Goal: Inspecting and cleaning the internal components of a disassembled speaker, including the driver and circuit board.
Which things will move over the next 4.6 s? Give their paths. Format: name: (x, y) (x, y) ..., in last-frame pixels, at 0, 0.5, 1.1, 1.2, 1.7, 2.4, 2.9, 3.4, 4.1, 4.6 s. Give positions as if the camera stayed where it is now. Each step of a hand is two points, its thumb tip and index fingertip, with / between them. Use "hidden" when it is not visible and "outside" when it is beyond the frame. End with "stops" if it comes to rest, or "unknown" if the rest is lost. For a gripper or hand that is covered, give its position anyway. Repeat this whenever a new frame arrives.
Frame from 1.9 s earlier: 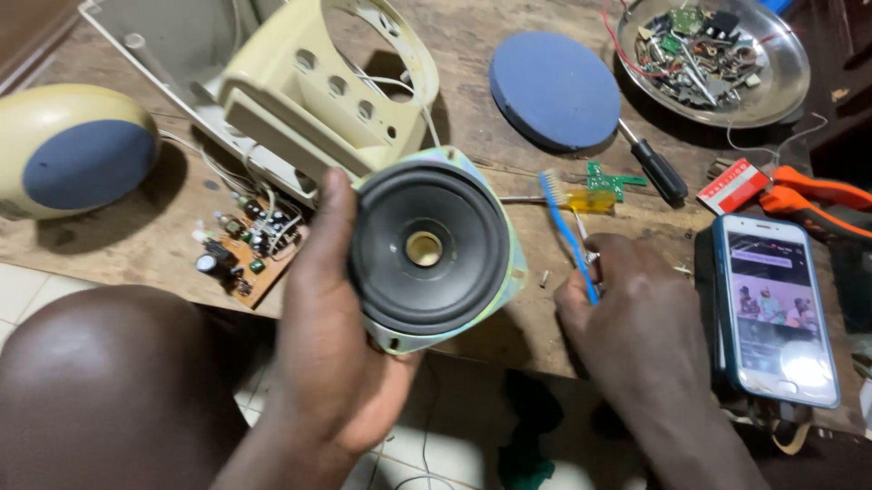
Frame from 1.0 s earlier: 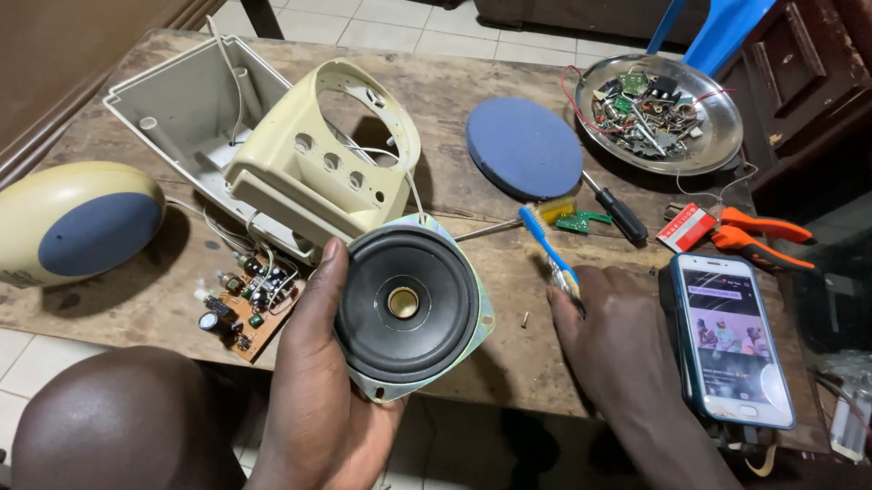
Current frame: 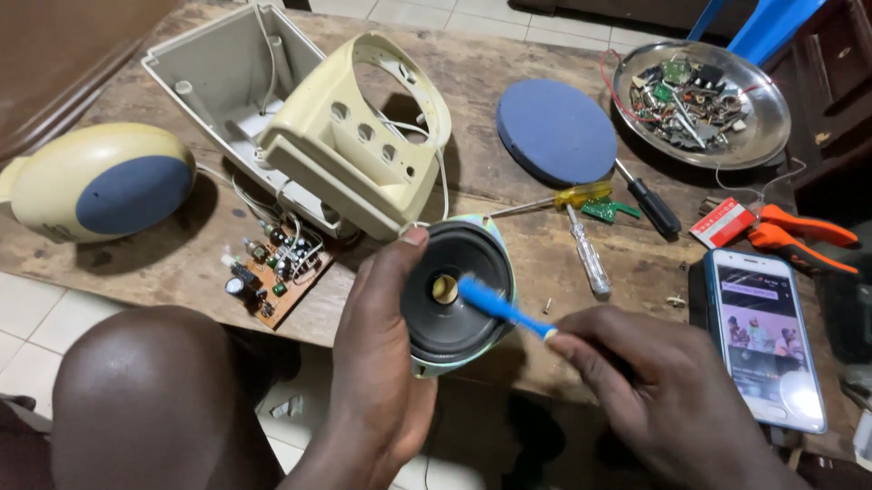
black speaker driver with square metal frame: (448, 291) (442, 292) (450, 284) (455, 283) (468, 290) (454, 283) (469, 280) (471, 267) (465, 266) (487, 272)
blue toothbrush: (546, 331) (521, 374) (524, 387) (511, 385) (482, 390) (489, 414) (493, 394) (503, 404) (488, 399) hidden
left hand: (389, 237)/(423, 237) (398, 238)/(424, 236) (367, 241)/(449, 213) (373, 243)/(448, 218) (381, 263)/(435, 249) (372, 264)/(423, 250) (385, 248)/(460, 219) (405, 255)/(448, 237) (425, 247)/(479, 229) (436, 252)/(473, 239)
right hand: (567, 358)/(560, 355) (532, 387)/(537, 391) (528, 396)/(525, 405) (519, 394)/(516, 402) (491, 400)/(497, 425) (496, 425)/(504, 441) (509, 405)/(521, 446) (521, 401)/(523, 458) (530, 420)/(502, 418) unknown

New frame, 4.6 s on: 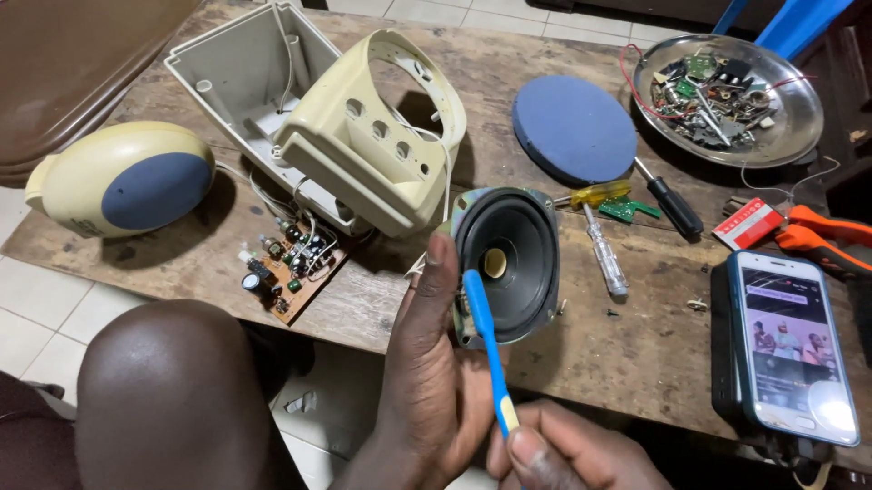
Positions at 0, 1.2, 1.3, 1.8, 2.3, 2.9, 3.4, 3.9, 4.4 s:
black speaker driver with square metal frame: (500, 264) (541, 292) (537, 296) (565, 320) (455, 237) (457, 244) (485, 266) (489, 260) (508, 268)
blue toothbrush: hidden (607, 320) (655, 296) (671, 255) (600, 333) (540, 378) (575, 330) (572, 337) (609, 319)
left hand: (449, 243)/(486, 231) (488, 259)/(548, 250) (472, 251)/(537, 242) (507, 262)/(542, 257) (489, 264)/(459, 202) (511, 273)/(417, 212) (531, 294)/(449, 233) (530, 279)/(463, 205) (543, 292)/(465, 210)

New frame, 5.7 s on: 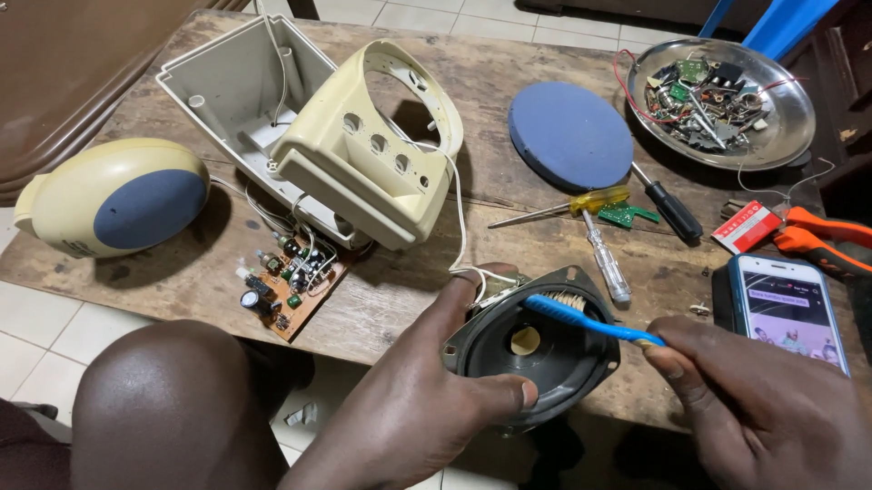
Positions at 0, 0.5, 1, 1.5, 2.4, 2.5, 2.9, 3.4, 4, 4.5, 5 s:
black speaker driver with square metal frame: (530, 347) (514, 295) (501, 277) (528, 329) (534, 395) (535, 398) (536, 390) (530, 292) (532, 288) (501, 285) (510, 296)
blue toothbrush: (640, 339) (649, 313) (631, 319) (637, 325) (623, 369) (623, 373) (615, 381) (663, 348) (543, 402) (551, 410) (620, 389)
left hand: (532, 379)/(469, 277) (526, 332)/(443, 240) (523, 312)/(455, 229) (534, 366)/(457, 271) (505, 424)/(504, 305) (507, 429)/(511, 310) (511, 424)/(519, 311) (519, 304)/(515, 235) (428, 250)/(485, 227) (392, 242)/(462, 225) (425, 239)/(478, 221)
right hand: (658, 354)/(647, 336) (669, 331)/(663, 337) (646, 344)/(639, 367) (654, 346)/(644, 345) (637, 387)/(630, 376) (638, 392)/(634, 378) (629, 394)/(646, 385) (677, 366)/(655, 346) (557, 438)/(541, 430) (572, 428)/(557, 435) (646, 398)/(625, 392)

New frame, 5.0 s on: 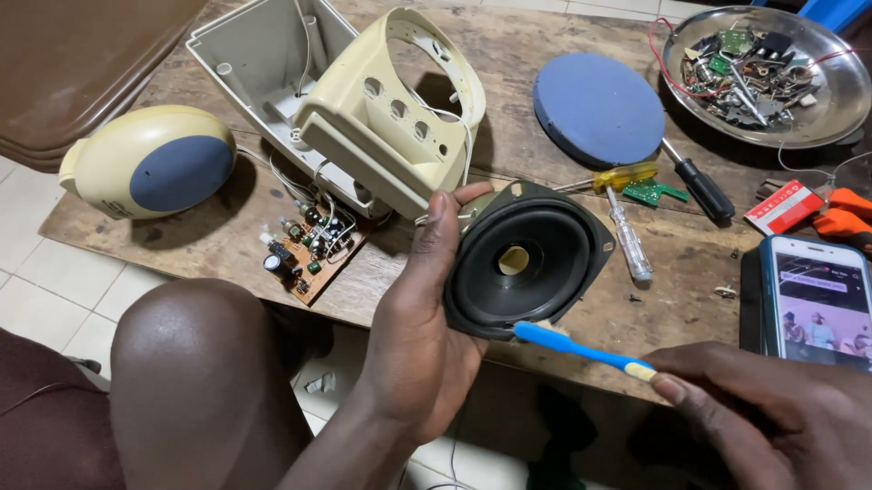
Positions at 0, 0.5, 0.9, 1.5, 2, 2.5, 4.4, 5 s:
black speaker driver with square metal frame: (520, 263) (526, 269) (491, 231) (465, 214) (430, 206) (510, 244) (510, 239) (524, 250)
blue toothbrush: (631, 366) (685, 329) (658, 306) (560, 361) (519, 371) (587, 353) (602, 353) (617, 335)
left hand: (436, 201)/(492, 187) (481, 211)/(496, 199) (448, 199)/(484, 179) (514, 251)/(467, 193) (487, 244)/(432, 176) (548, 285)/(498, 229) (578, 281)/(546, 214) (582, 302)/(535, 206)
right hand: (657, 375)/(637, 369) (713, 350)/(698, 338) (666, 350)/(644, 331) (564, 406)/(538, 401) (534, 404)/(520, 410) (613, 391)/(587, 380) (614, 390)/(583, 416) (615, 379)/(593, 410)

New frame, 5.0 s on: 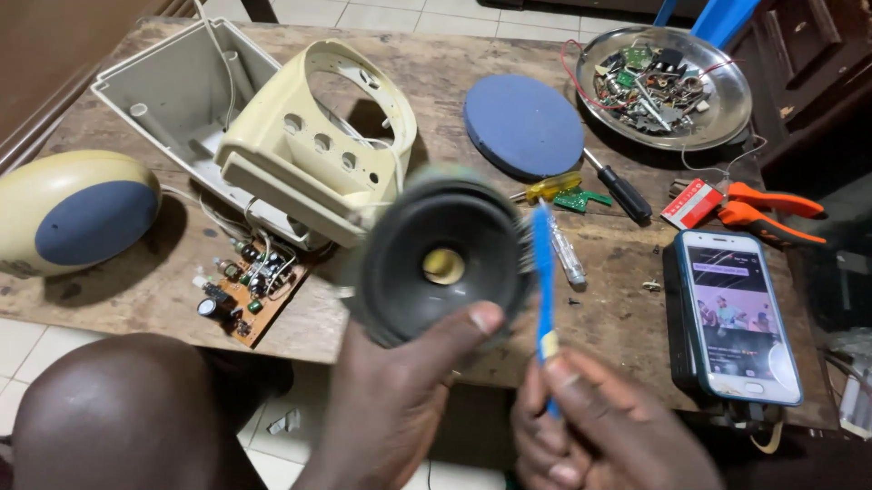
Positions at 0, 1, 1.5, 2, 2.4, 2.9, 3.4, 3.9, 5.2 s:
black speaker driver with square metal frame: (443, 267) (403, 257) (475, 294) (519, 321) (472, 286) (395, 243) (424, 257) (490, 291) (456, 277)
blue toothbrush: (548, 336) (500, 378) (584, 314) (632, 279) (584, 296) (532, 369) (539, 358) (590, 321) (594, 324)
left hand: (496, 312)/(452, 223) (464, 295)/(428, 221) (509, 323)/(493, 260) (432, 315)/(439, 271) (507, 309)/(484, 251) (471, 290)/(419, 209) (493, 309)/(434, 214) (538, 342)/(492, 237) (453, 269)/(441, 218)
right hand: (549, 378)/(532, 411) (506, 408)/(494, 450) (597, 343)/(583, 389) (607, 310)/(577, 319) (595, 334)/(549, 337) (538, 393)/(505, 402) (539, 378)/(523, 403) (587, 337)/(565, 369) (597, 350)/(599, 365)

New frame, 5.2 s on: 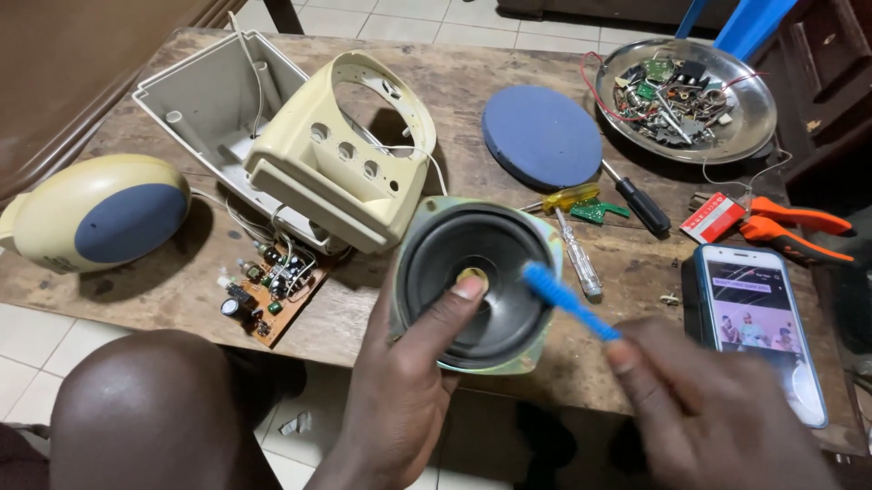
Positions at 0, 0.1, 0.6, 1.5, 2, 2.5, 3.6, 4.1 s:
black speaker driver with square metal frame: (474, 284) (453, 274) (504, 304) (486, 309) (528, 338) (502, 314) (483, 290) (519, 324)
blue toothbrush: (610, 336) (566, 380) (626, 311) (620, 327) (542, 393) (639, 310) (634, 312) (575, 363)
left hand: (471, 277)/(460, 226) (467, 277)/(458, 229) (482, 293)/(456, 210) (486, 333)/(489, 257) (518, 371)/(535, 281) (502, 339)/(492, 260) (457, 269)/(466, 221) (443, 264)/(507, 248)
right hand: (614, 362)/(615, 378) (608, 369)/(609, 384) (628, 346)/(638, 380) (622, 334)/(644, 381) (547, 401)/(540, 406) (642, 325)/(633, 333) (641, 336)/(624, 325) (592, 382)/(587, 381)

